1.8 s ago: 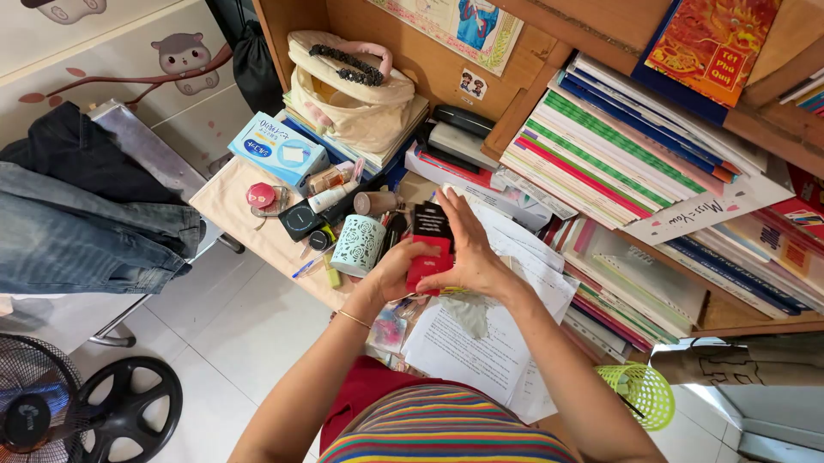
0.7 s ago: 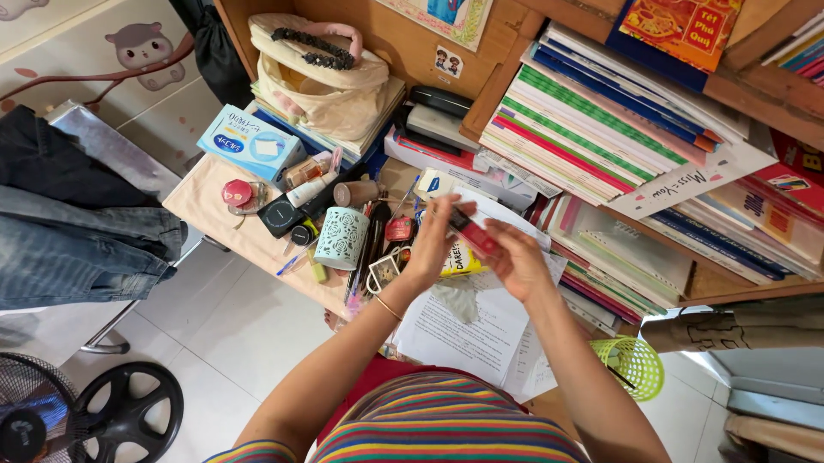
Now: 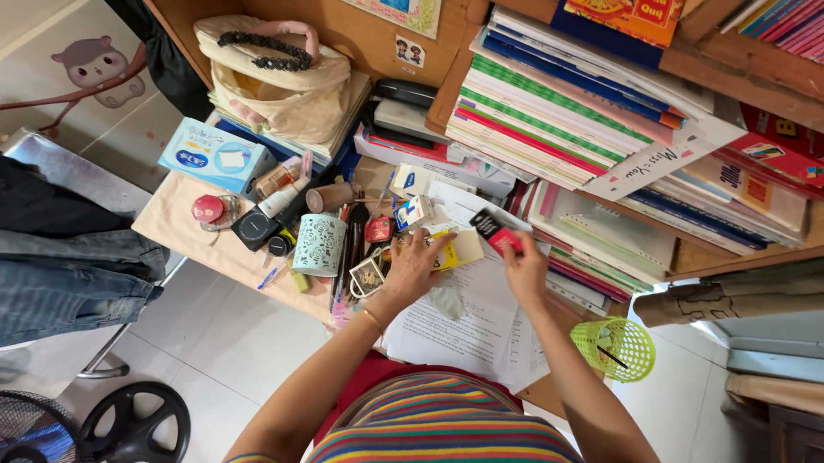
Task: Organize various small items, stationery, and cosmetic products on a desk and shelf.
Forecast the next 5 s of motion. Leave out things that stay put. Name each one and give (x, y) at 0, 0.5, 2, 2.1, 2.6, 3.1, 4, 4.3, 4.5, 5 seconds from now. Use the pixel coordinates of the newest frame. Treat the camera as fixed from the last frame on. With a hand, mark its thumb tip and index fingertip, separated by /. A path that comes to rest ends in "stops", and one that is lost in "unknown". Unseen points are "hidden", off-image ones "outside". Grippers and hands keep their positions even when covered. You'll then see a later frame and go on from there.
red and black card deck: (497, 233) (475, 233) hidden hidden hidden hidden hidden hidden hidden hidden
yellow Truth or Dare card box: (449, 251) (436, 255) (436, 257) (440, 254) (439, 256) (436, 258) (439, 250) (462, 232) (477, 217) (546, 189)
left hand: (441, 275)/(453, 232) (439, 283)/(430, 228) (440, 285)/(425, 229) (440, 284)/(429, 230) (448, 279)/(435, 249) (449, 271)/(424, 238) (436, 270)/(422, 230) (465, 270)/(453, 211) (471, 234)/(472, 184) (511, 223)/(529, 161)
right hand: (504, 242)/(512, 234) (483, 239)/(493, 216) (448, 255)/(451, 251) (440, 268)/(444, 266) (449, 259)/(468, 225) (441, 263)/(447, 246) (435, 274)/(435, 246) (485, 235)/(501, 207) (508, 223)/(545, 190) (526, 246)/(587, 201)

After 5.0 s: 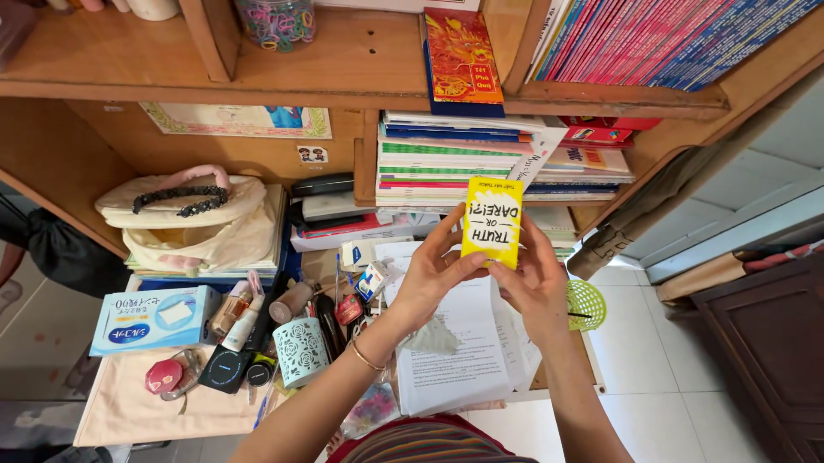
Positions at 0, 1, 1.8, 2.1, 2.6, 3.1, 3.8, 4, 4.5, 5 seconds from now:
yellow Truth or Dare card box: (492, 223) (617, 168) (602, 131) hidden hidden hidden hidden hidden hidden hidden
foundation bottle with pink cap: (232, 307) (232, 307) (232, 307) (232, 307) (232, 307) (232, 307) (249, 294) (243, 293) (250, 267) (149, 96)
left hand: (479, 258)/(466, 205) (586, 213)/(563, 179) (618, 171)/(575, 134) (623, 223)/(596, 166) (335, 323)/(328, 302) (204, 365)/(201, 347) (242, 307)/(228, 291) (245, 307)/(234, 292) (245, 304)/(249, 287) (148, 207)/(128, 180)
right hand: (494, 269)/(518, 216) (628, 197)/(629, 170) (607, 159)/(604, 138) (596, 130)/(607, 118) (411, 284)/(414, 285) (310, 322)/(316, 319) (280, 312)/(284, 310) (272, 304)/(276, 298) (250, 271)/(251, 267) (144, 98)/(151, 78)

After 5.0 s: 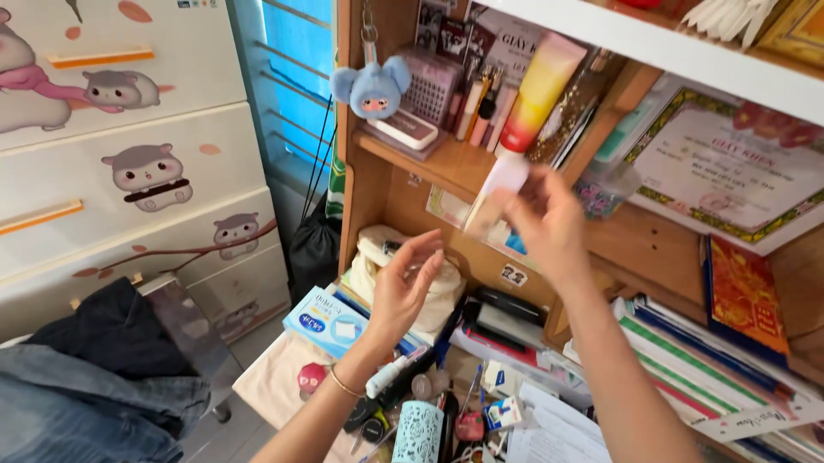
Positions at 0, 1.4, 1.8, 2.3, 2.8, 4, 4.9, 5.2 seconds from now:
foundation bottle with pink cap: (497, 193) hidden hidden hidden (470, 103) stops
small white spray bottle: (391, 374) (391, 374) (389, 372) (409, 334) (467, 236) hidden (496, 118) (496, 118)
beige cylindrical bottle: (430, 383) (430, 383) (430, 383) (430, 383) (430, 383) (426, 380) (474, 296) (499, 179)
left hand: (442, 264)/(438, 236) (362, 325)/(369, 317) (381, 389)/(375, 375) (390, 337)/(409, 346) (423, 284)/(433, 270) (391, 379)/(394, 363) (465, 330)/(460, 293) (497, 193)/(476, 153)
right hand: (500, 196)/(508, 183) (409, 309)/(411, 306) (411, 354)/(414, 353) (416, 338)/(412, 334) (462, 250)/(477, 228) (442, 377)/(431, 356) (483, 308)/(483, 291) (512, 244)/(539, 211)

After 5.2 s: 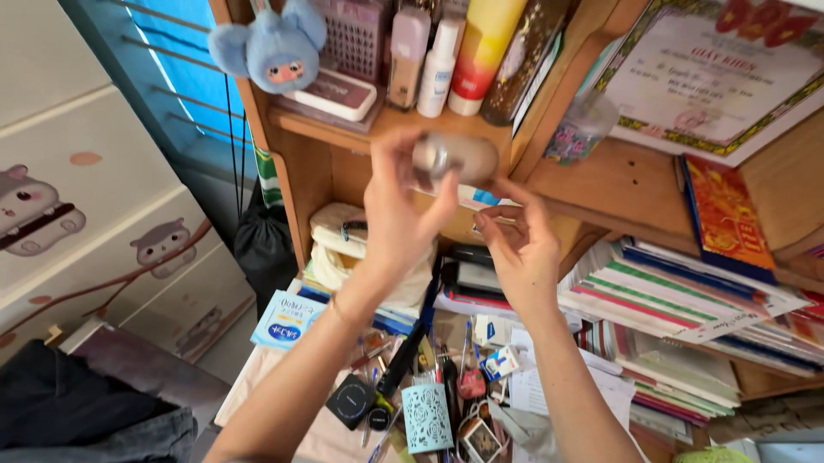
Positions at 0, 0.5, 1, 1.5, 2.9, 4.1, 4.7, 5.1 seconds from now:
beige cylindrical bottle: (455, 159) (508, 105) stops
tall black spray bottle: (400, 361) (400, 361) (400, 361) (404, 347) (471, 119) hidden hidden (454, 78)
mint perforated pen holder: (426, 417) (426, 417) (426, 417) (426, 417) (426, 417) (419, 391) (446, 343) (451, 343)
black square compact: (350, 400) (350, 400) (350, 400) (350, 400) (350, 400) (357, 389) (353, 383) (376, 324)
left hand: (455, 174)/(421, 132) (502, 122)/(487, 74) (403, 234)/(415, 220) (403, 377)/(383, 352) (449, 140)/(453, 125) (352, 351)/(350, 338) (359, 406)/(339, 357) (392, 351)/(349, 296)
right hand: (480, 221)/(502, 179) (488, 192)/(489, 158) (455, 275)/(449, 265) (421, 347)/(423, 347) (475, 178)/(471, 157) (410, 396)/(439, 347) (440, 353)/(454, 317) (396, 324)/(395, 289)

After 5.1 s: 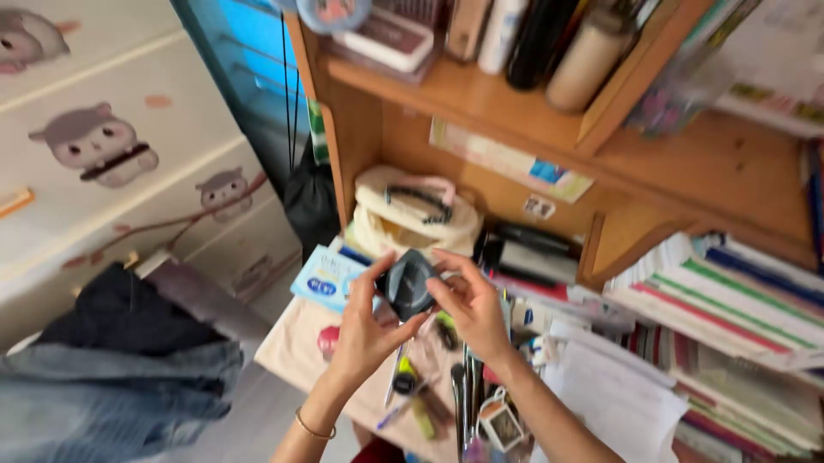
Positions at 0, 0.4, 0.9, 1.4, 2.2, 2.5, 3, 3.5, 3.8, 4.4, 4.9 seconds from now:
black square compact: (411, 284) (449, 86) (461, 70) (470, 74) hidden hidden (469, 68) stops
small dark lipstick tube: (445, 333) (445, 333) (445, 333) (445, 333) (429, 328) (425, 313) (450, 262) (472, 194) (511, 89) (517, 84) (512, 91)
left hand: (422, 314)/(387, 253) (447, 132)/(422, 66) (433, 96)/(433, 72) (423, 113)/(436, 68) (382, 321)/(386, 307) (400, 329)/(405, 317) (438, 283)/(439, 269) (460, 224)/(449, 200) (503, 115)/(503, 84) (516, 116)/(527, 88) (512, 121)/(514, 91)
right hand: (430, 288)/(434, 254) (473, 133)/(494, 80) (479, 115)/(492, 88) (476, 110)/(495, 91) (430, 337)/(437, 328) (427, 320)/(422, 316) (462, 272)/(453, 254) (494, 200)/(498, 172) (533, 157)/(543, 133) (532, 144)/(536, 103) (535, 146)/(528, 105)

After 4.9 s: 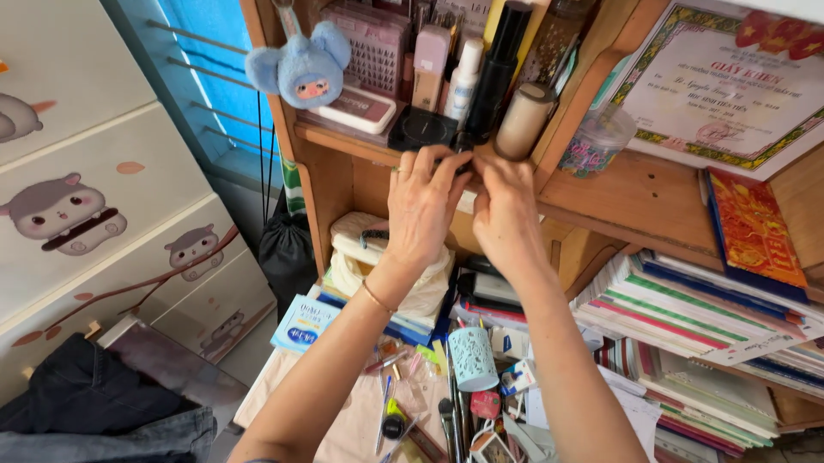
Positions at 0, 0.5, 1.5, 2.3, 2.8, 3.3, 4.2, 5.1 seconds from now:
pink lip gloss tube: (385, 361) (385, 361) (416, 332) (454, 262) (588, 180) (576, 181) hidden hidden
small gold-capped vial: (397, 373) (397, 373) (387, 360) (412, 310) (530, 147) (536, 147) hidden hidden
left hand: (465, 172)/(463, 147) (389, 294)/(392, 284) (386, 342)/(386, 336) (426, 312)/(418, 294) (522, 158)/(519, 129) (518, 158)/(523, 130) (408, 176)/(391, 135) (404, 178)/(394, 133)
right hand: (489, 191)/(479, 156) (453, 299)/(445, 291) (422, 334)/(419, 335) (456, 268)/(459, 258) (572, 189)/(579, 170) (558, 194)/(566, 176) (404, 62)/(402, 36) (419, 41)/(422, 37)

